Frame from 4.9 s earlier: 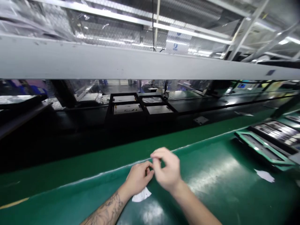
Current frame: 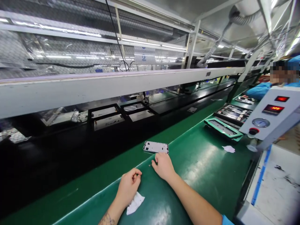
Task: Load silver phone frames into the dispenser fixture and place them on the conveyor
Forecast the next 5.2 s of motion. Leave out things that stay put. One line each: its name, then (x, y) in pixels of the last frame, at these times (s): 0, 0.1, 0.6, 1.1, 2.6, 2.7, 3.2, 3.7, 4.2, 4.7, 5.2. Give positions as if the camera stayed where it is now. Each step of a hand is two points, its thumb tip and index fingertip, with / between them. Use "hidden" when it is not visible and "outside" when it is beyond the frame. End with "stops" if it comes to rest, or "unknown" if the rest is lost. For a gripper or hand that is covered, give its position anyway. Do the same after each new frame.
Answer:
left hand: (139, 174)/(141, 176) (139, 174)/(141, 176) (139, 173)/(141, 174) (135, 167)/(134, 169) (139, 172)/(136, 180) (139, 172)/(136, 180) (140, 172)/(137, 180) (140, 173)/(139, 179) (140, 174)/(139, 180) (140, 175)/(139, 180) (140, 178)/(143, 176)
right hand: (154, 160)/(156, 162) (154, 159)/(157, 161) (153, 157)/(153, 156) (138, 170)/(135, 171) (138, 176)/(134, 165) (139, 175)/(135, 164) (139, 177)/(132, 166) (138, 179)/(131, 168) (137, 183)/(129, 170) (135, 182)/(128, 174) (133, 187)/(124, 177)

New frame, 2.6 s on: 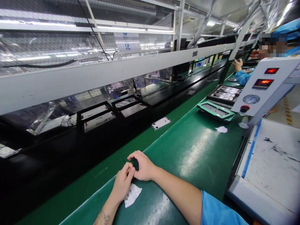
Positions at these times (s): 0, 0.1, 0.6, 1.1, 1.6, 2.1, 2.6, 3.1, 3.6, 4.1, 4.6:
left hand: (134, 168)/(133, 176) (135, 168)/(133, 175) (135, 167)/(134, 175) (136, 169)/(136, 174) (136, 169)/(136, 175) (136, 170)/(136, 174) (136, 173)/(140, 171) (136, 172)/(139, 170) (135, 172)/(138, 170) (136, 171)/(137, 168) (136, 172)/(137, 171)
right hand: (134, 171)/(129, 162) (135, 170)/(129, 161) (134, 173)/(127, 163) (134, 175)/(125, 165) (134, 178)/(124, 168) (131, 178)/(123, 172) (130, 182)/(119, 175) (131, 180)/(120, 173) stops

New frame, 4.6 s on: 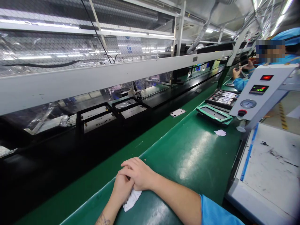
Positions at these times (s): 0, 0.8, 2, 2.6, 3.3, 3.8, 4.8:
silver phone frame: hidden hidden (27, 207) (27, 207) (27, 207) (27, 207) (64, 182)
left hand: (135, 173)/(136, 173) (134, 173)/(135, 169) (134, 173)/(135, 169) (134, 174)/(135, 168) (134, 174)/(134, 177) (129, 170)/(127, 174) (74, 183)/(46, 179)
right hand: (130, 181)/(119, 173) (129, 181)/(118, 173) (130, 181)/(118, 173) (129, 180)/(119, 174) (130, 180)/(119, 173) (129, 187)/(120, 166) (127, 174)/(126, 171)

